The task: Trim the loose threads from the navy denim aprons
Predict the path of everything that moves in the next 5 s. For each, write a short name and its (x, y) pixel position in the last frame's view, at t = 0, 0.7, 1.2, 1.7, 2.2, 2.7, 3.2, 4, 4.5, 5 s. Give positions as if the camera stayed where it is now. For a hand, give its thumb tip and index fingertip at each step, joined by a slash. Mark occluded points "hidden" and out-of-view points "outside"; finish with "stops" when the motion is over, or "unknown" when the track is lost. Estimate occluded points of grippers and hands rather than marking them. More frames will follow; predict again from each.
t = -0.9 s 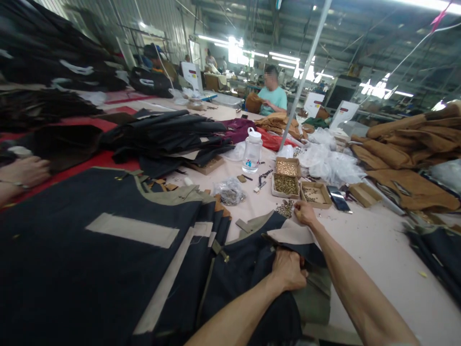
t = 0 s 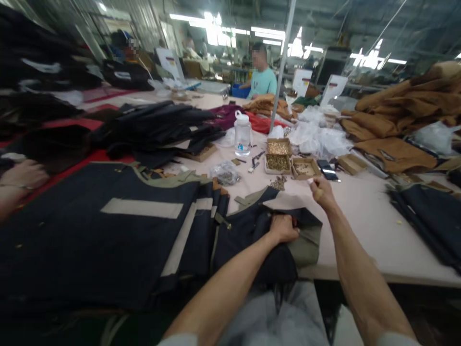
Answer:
right hand: (311, 187)/(308, 191) (310, 239)/(308, 240) (306, 235)/(306, 237) (305, 236)/(306, 235) (304, 237)/(309, 235) (294, 189)/(296, 190) unknown

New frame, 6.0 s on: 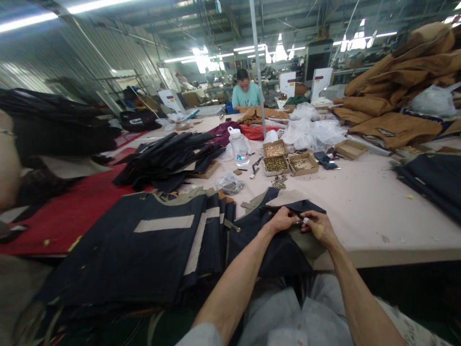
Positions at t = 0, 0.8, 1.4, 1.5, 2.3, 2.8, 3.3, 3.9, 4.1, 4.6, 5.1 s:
left hand: (299, 220)/(298, 220) (303, 226)/(303, 226) (302, 223)/(302, 223) (302, 223)/(302, 223) (301, 223)/(301, 224) (301, 225)/(302, 224) (299, 226)/(301, 224) (298, 225)/(303, 224) (300, 225)/(303, 223) (294, 217)/(292, 214) (292, 215)/(290, 214)
right hand: (303, 219)/(302, 217) (308, 225)/(307, 223) (316, 228)/(314, 224) (315, 228)/(313, 226) (308, 224)/(306, 227) (304, 227)/(302, 222) (304, 225)/(307, 227) (303, 226)/(307, 227) (302, 224)/(307, 223) (299, 219)/(298, 218) (299, 222)/(297, 220)

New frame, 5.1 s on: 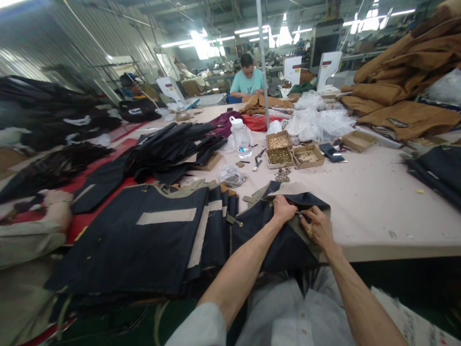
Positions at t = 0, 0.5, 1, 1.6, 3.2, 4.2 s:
right hand: (302, 216)/(301, 213) (304, 218)/(302, 214) (305, 213)/(303, 212) (317, 207)/(314, 206) unknown

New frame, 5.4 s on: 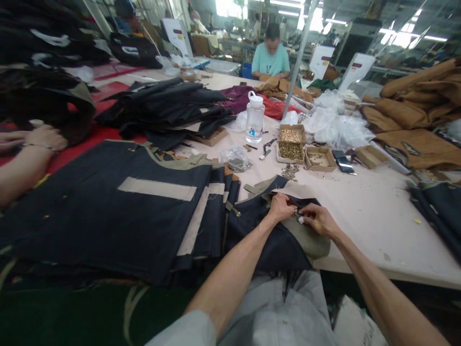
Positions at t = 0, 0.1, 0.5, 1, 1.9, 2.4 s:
navy denim apron with olive lining: (278, 226) (279, 226) (279, 227) (294, 237) (336, 204) (328, 233)
left hand: (297, 207)/(296, 206) (297, 207)/(296, 207) (301, 215)/(302, 211) (304, 202)/(317, 189) (355, 222)/(362, 195) (360, 296)/(379, 272)
right hand: (304, 218)/(301, 215) (307, 223)/(302, 219) (328, 222)/(335, 213) (342, 211)/(336, 208) (361, 199)/(356, 185) (334, 184)/(326, 172)

